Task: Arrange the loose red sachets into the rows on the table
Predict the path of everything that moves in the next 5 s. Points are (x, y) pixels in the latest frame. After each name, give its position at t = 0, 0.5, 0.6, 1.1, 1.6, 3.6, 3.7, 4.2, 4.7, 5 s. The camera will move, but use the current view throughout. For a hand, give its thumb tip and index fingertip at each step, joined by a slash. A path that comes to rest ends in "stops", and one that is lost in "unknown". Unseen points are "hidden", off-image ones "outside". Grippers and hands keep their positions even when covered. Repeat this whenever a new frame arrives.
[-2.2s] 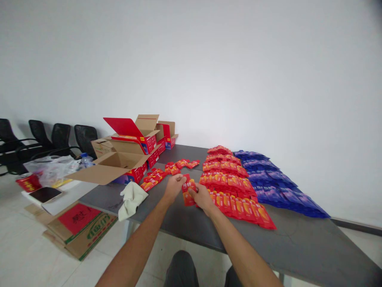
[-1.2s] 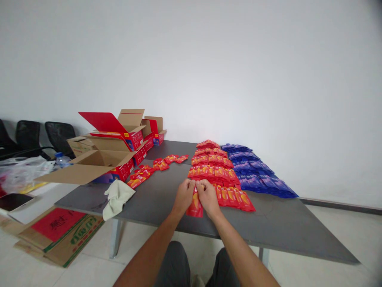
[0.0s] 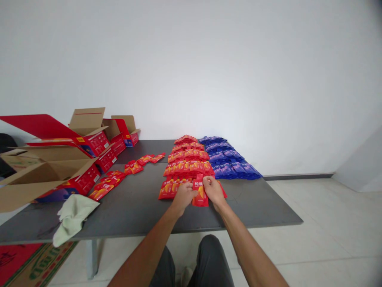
red sachet: (200, 192) (214, 186) stops
red sachet: (158, 158) (158, 158) (158, 158) (158, 158) (158, 158) (152, 163) (150, 165) (158, 174) (166, 180) (171, 190)
left hand: (199, 193)/(198, 190) (211, 185)/(208, 178) (212, 185)/(212, 182) (213, 186)/(212, 186) (203, 185)/(204, 182) (145, 166)/(147, 167) (145, 167)/(147, 168) (154, 186)/(152, 178) (165, 185)/(166, 182) (170, 184)/(171, 183)

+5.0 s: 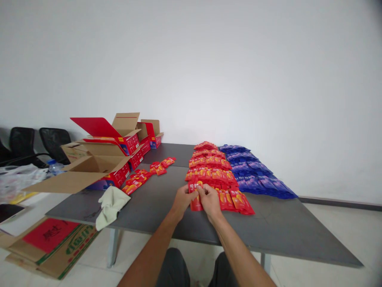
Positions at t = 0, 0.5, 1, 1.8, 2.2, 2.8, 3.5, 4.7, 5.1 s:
red sachet: (196, 196) (200, 206) (200, 208) (201, 215) (203, 210) (204, 202) (211, 197) (231, 199) (232, 200)
left hand: (199, 190)/(198, 189) (200, 188)/(198, 190) (200, 186)/(199, 191) (202, 188)/(203, 197) (203, 191)/(204, 198) (202, 192)/(204, 198) (208, 197)/(208, 200) (236, 210)/(231, 200) (232, 208)/(231, 199)
right hand: (199, 187)/(200, 195) (201, 189)/(200, 195) (203, 194)/(204, 198) (206, 189)/(202, 197) (210, 187)/(206, 195) (210, 189)/(210, 199) (220, 192)/(218, 195) (240, 211)/(236, 200) (239, 210)/(236, 198)

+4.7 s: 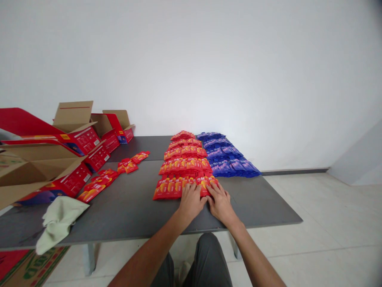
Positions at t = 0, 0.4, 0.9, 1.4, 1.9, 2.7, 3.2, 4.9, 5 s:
red sachet: (131, 167) (131, 167) (131, 167) (131, 167) (131, 167) (137, 181) (138, 180) (164, 195) (165, 194)
left hand: (206, 197)/(202, 188) (203, 196)/(202, 187) (180, 188)/(182, 180) (135, 179)/(138, 176) (127, 178)/(127, 169) (128, 181)/(127, 183) (128, 184)/(131, 185) (155, 184)/(161, 191) (157, 184)/(162, 191)
right hand: (211, 197)/(207, 187) (210, 196)/(207, 185) (185, 185)/(181, 178) (139, 176)/(135, 174) (131, 180)/(127, 169) (136, 200)/(132, 189) (144, 186)/(144, 179) (172, 182)/(169, 193) (174, 182)/(171, 192)

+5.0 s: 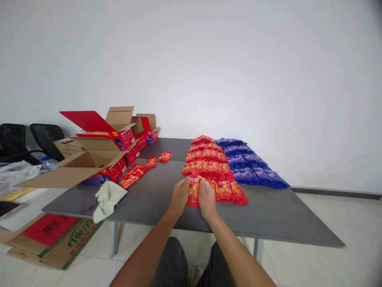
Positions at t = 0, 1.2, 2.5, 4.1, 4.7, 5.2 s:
red sachet: (194, 191) (218, 190) stops
red sachet: (165, 156) (165, 156) (165, 156) (164, 166) (175, 166) (187, 178)
left hand: (190, 179)/(192, 187) (213, 186)/(212, 187) (169, 176)/(172, 171) (161, 168)/(159, 166) (172, 175)/(171, 172) (189, 181)/(186, 182)
right hand: (203, 180)/(200, 189) (221, 198)/(221, 188) (179, 171)/(176, 170) (169, 175)/(165, 169) (174, 173)/(176, 174) (190, 181)/(191, 182)

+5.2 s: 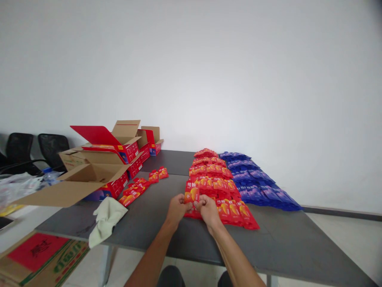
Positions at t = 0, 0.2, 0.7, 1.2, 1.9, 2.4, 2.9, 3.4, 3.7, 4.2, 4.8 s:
red sachet: (192, 197) (192, 200) (196, 209) (199, 216) (202, 213) (205, 211) (213, 208) (217, 210) (217, 210) (214, 209) (214, 209)
left hand: (195, 202)/(191, 202) (191, 190)/(192, 191) (197, 193)/(196, 196) (201, 197)/(198, 202) (198, 198)/(202, 207) (199, 200)/(201, 210) (205, 196)/(205, 203) (212, 199)/(209, 202) (211, 200)/(209, 204) (213, 221)/(217, 205) (204, 216)/(208, 199)
right hand: (195, 201)/(196, 202) (195, 206)/(197, 207) (199, 195)/(199, 201) (204, 191)/(204, 201) (207, 194)/(205, 201) (211, 193)/(209, 201) (228, 201)/(223, 198) (219, 210)/(218, 202) (218, 219)/(219, 203) (221, 220)/(219, 205) (210, 209)/(208, 198)

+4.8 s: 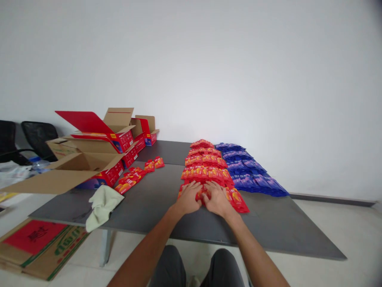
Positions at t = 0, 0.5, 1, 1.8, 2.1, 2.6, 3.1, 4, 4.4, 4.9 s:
red sachet: (122, 187) (122, 187) (121, 181) (150, 182) (158, 185) (167, 191) (179, 197) (188, 192) (188, 192) (196, 190)
small bunch of red sachets: (132, 178) (132, 178) (132, 178) (155, 175) (162, 176) (161, 179) stops
left hand: (199, 202)/(203, 186) (160, 190)/(165, 181) (138, 182)/(134, 172) (159, 182)/(157, 174) (165, 180)/(163, 179) (168, 183)/(167, 178) (179, 177)/(178, 183) (186, 181)/(186, 186) (182, 179)/(182, 186) (192, 189)/(192, 185)
right hand: (205, 195)/(203, 185) (170, 185)/(166, 180) (145, 185)/(143, 179) (160, 188)/(156, 184) (168, 188)/(164, 182) (172, 181)/(173, 173) (180, 183)/(182, 190) (196, 186)/(193, 190) (196, 186)/(193, 190) (212, 183)/(208, 184)

